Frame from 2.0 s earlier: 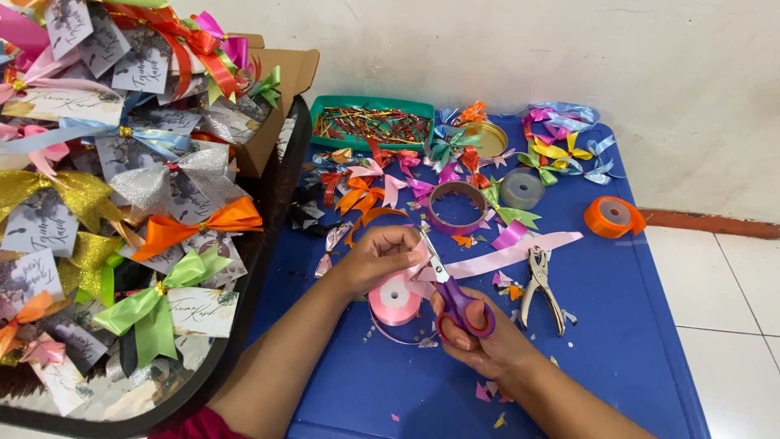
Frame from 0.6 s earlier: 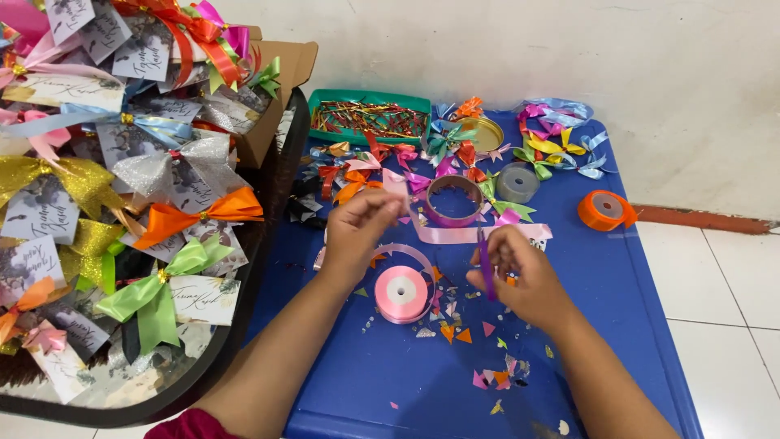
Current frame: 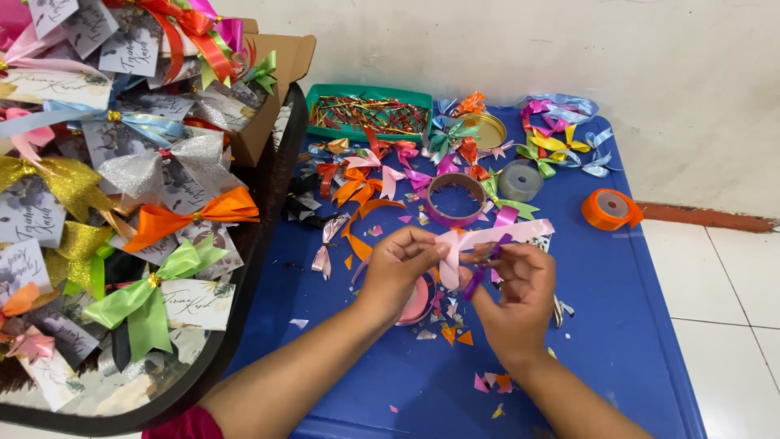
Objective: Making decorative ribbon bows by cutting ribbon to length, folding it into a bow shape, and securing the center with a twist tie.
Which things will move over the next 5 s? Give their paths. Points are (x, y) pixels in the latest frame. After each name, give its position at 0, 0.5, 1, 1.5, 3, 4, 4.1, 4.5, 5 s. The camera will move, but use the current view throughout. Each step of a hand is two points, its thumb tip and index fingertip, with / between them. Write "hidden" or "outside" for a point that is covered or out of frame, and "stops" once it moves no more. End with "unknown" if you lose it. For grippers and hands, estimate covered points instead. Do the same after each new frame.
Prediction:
purple-handled scissors: (484, 261) (477, 263) (476, 259) (488, 247) (455, 277) stops
light pink ribbon strip: (461, 241) (452, 279) (455, 287) (449, 287) (434, 285) (424, 291) stops
left hand: (443, 250)/(440, 245) (449, 254)/(453, 257) (455, 257)/(468, 257) (454, 255)/(467, 262) (430, 232)/(439, 248) (429, 232)/(432, 251) (428, 231)/(431, 251) (427, 234)/(427, 254) (428, 238)/(424, 258)
right hand: (462, 277)/(503, 250) (462, 275)/(500, 249) (462, 273)/(501, 247) (477, 268)/(514, 245) (435, 299)/(439, 261) (435, 304)/(428, 265) (435, 305)/(428, 266) (435, 308)/(426, 277) (441, 308)/(434, 277)

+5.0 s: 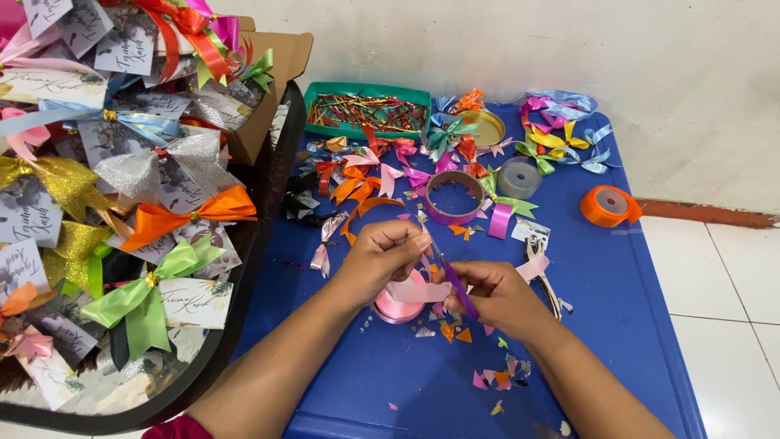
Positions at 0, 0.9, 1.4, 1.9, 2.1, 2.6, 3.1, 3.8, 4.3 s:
purple-handled scissors: (450, 272) (462, 270) (506, 247) (511, 235) (499, 236) (507, 238) (506, 240) (503, 239) (513, 240)
light pink ribbon strip: (422, 291) (426, 269) (412, 243) (428, 226) (465, 280) (450, 255) (455, 264) (450, 288) (443, 288)
left hand: (426, 235)/(422, 255) (401, 237)/(408, 217) (365, 218)/(362, 195) (411, 226)/(387, 206) (471, 294)/(483, 269) (453, 251)/(452, 255) (462, 251)/(467, 259) (466, 271)/(456, 272) (466, 266)/(457, 260)
right hand: (440, 305)/(433, 275) (435, 281)/(446, 253) (486, 271)/(502, 245) (481, 268)/(492, 238) (478, 266)/(479, 246) (463, 254)/(483, 237) (463, 263)/(479, 246) (466, 261)/(478, 241) (463, 254)/(482, 241)

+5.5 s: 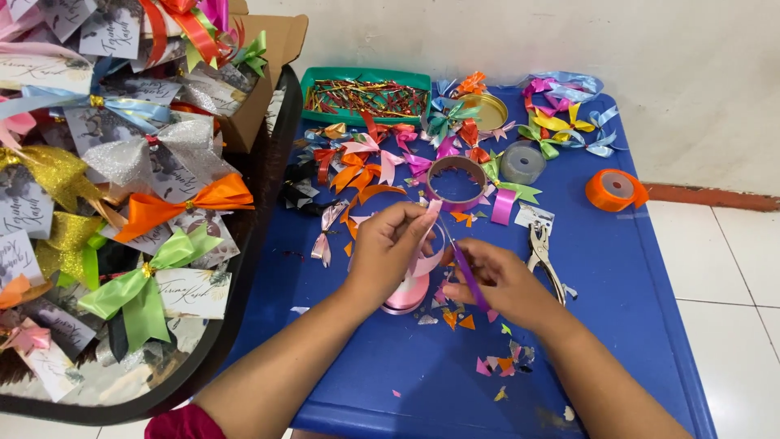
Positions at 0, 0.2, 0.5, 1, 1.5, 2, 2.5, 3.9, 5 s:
purple-handled scissors: (462, 262) (460, 261) (466, 262) (464, 262) (469, 259) (456, 261) (456, 260) (507, 230) (521, 236)
light pink ribbon strip: (427, 244) (427, 244) (428, 245) (430, 248) (431, 243) (431, 244) (432, 244) (420, 245) (447, 266)
left hand: (430, 215)/(436, 220) (429, 219)/(435, 221) (432, 222)/(436, 229) (434, 223)/(438, 230) (432, 221)/(441, 225) (429, 219)/(430, 215) (432, 222)/(433, 221) (425, 215)/(438, 223) (456, 247)/(453, 236)
right hand: (436, 291)/(437, 258) (437, 291)/(436, 255) (439, 292)/(439, 262) (435, 295)/(436, 266) (440, 286)/(439, 261) (434, 289)/(431, 263) (430, 289)/(429, 269) (467, 241)/(487, 216) (436, 282)/(439, 264)

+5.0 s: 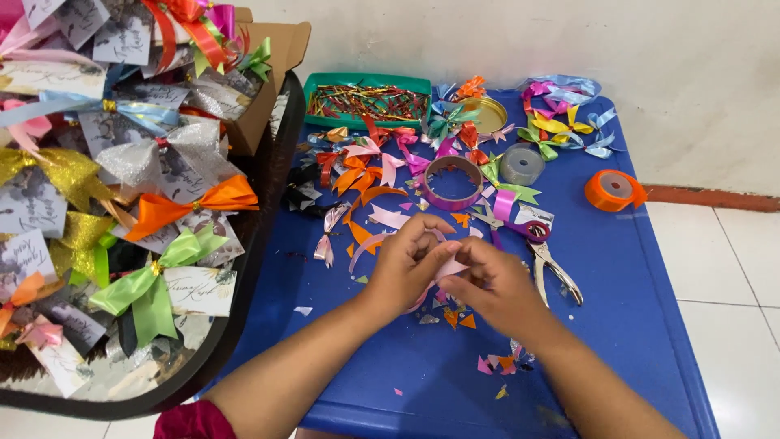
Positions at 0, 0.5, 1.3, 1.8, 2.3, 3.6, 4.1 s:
light pink ribbon strip: (446, 263) (507, 207) (436, 237) (464, 235) (453, 242) (444, 243) (458, 240)
left hand: (455, 244)/(452, 234) (430, 229)/(426, 237) (418, 207)/(415, 207) (443, 240)/(437, 238) (440, 253)/(472, 239) (445, 245)/(429, 183) (457, 243)/(455, 235)
right hand: (435, 279)/(439, 262) (602, 177)/(611, 184) (473, 243)/(451, 238) (474, 237)/(465, 243) (474, 233)/(461, 230) (443, 260)/(441, 259) (460, 239)/(460, 239)

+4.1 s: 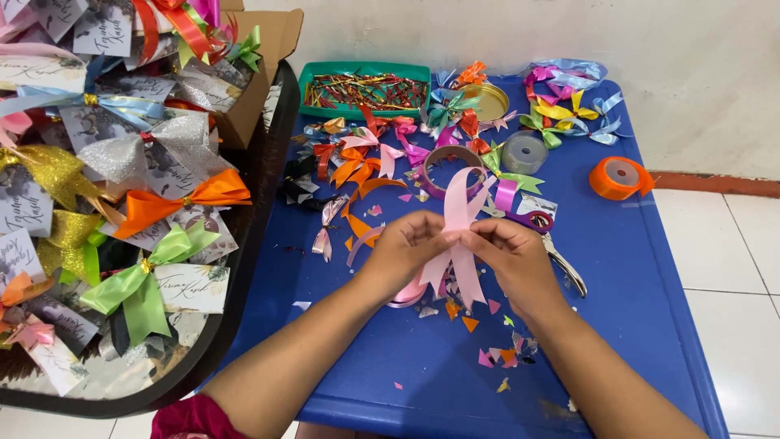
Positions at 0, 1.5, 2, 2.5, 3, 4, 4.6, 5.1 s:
light pink ribbon strip: (458, 234) (456, 258) (450, 264) (455, 263) (458, 257) (454, 242) (446, 228) (377, 173)
left hand: (458, 236)/(455, 228) (464, 259)/(469, 258) (451, 262)/(462, 265) (459, 262)/(465, 263) (462, 252)/(469, 257) (447, 233)/(450, 227) (442, 222)/(445, 220) (362, 177)/(365, 176)
right hand: (460, 233)/(461, 233) (460, 256)/(462, 237) (461, 265)/(457, 247) (464, 262)/(463, 255) (466, 261)/(464, 248) (457, 252)/(462, 225) (444, 252)/(448, 218) (435, 226)/(432, 223)

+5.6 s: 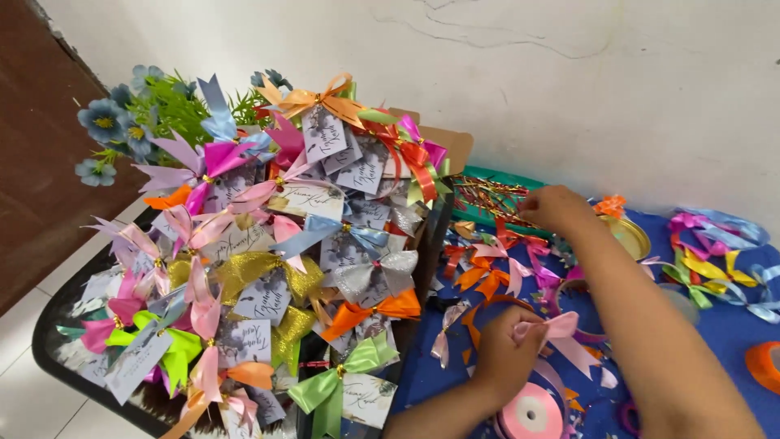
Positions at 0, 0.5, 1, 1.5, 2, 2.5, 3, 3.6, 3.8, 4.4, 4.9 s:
light pink ribbon strip: (555, 332) (551, 330) (519, 329) (552, 335) (579, 344) (601, 357) (589, 354) (586, 363) (586, 363) (578, 353) (584, 376)
gold twist tie: hidden hidden hidden (505, 157) (585, 339) (588, 360) (584, 359) (586, 363) (587, 363) (576, 354) (578, 373)
left hand: (541, 326)/(542, 330) (542, 323)/(542, 326) (523, 326)/(529, 336) (538, 328)/(542, 332) (568, 340)/(565, 342) (587, 369)/(601, 360) (584, 356)/(589, 347) (583, 363)/(587, 350) (585, 368)/(589, 348) (570, 344)/(577, 335) (583, 365)/(592, 356)
right hand: (523, 214)/(525, 217) (527, 200)/(533, 192) (469, 208)/(467, 207) (504, 163)/(504, 163) (588, 345)/(599, 349) (596, 376)/(592, 358) (588, 380)/(588, 367) (590, 378)/(593, 368) (593, 378)/(595, 368) (583, 376)/(583, 363) (582, 383)/(584, 366)

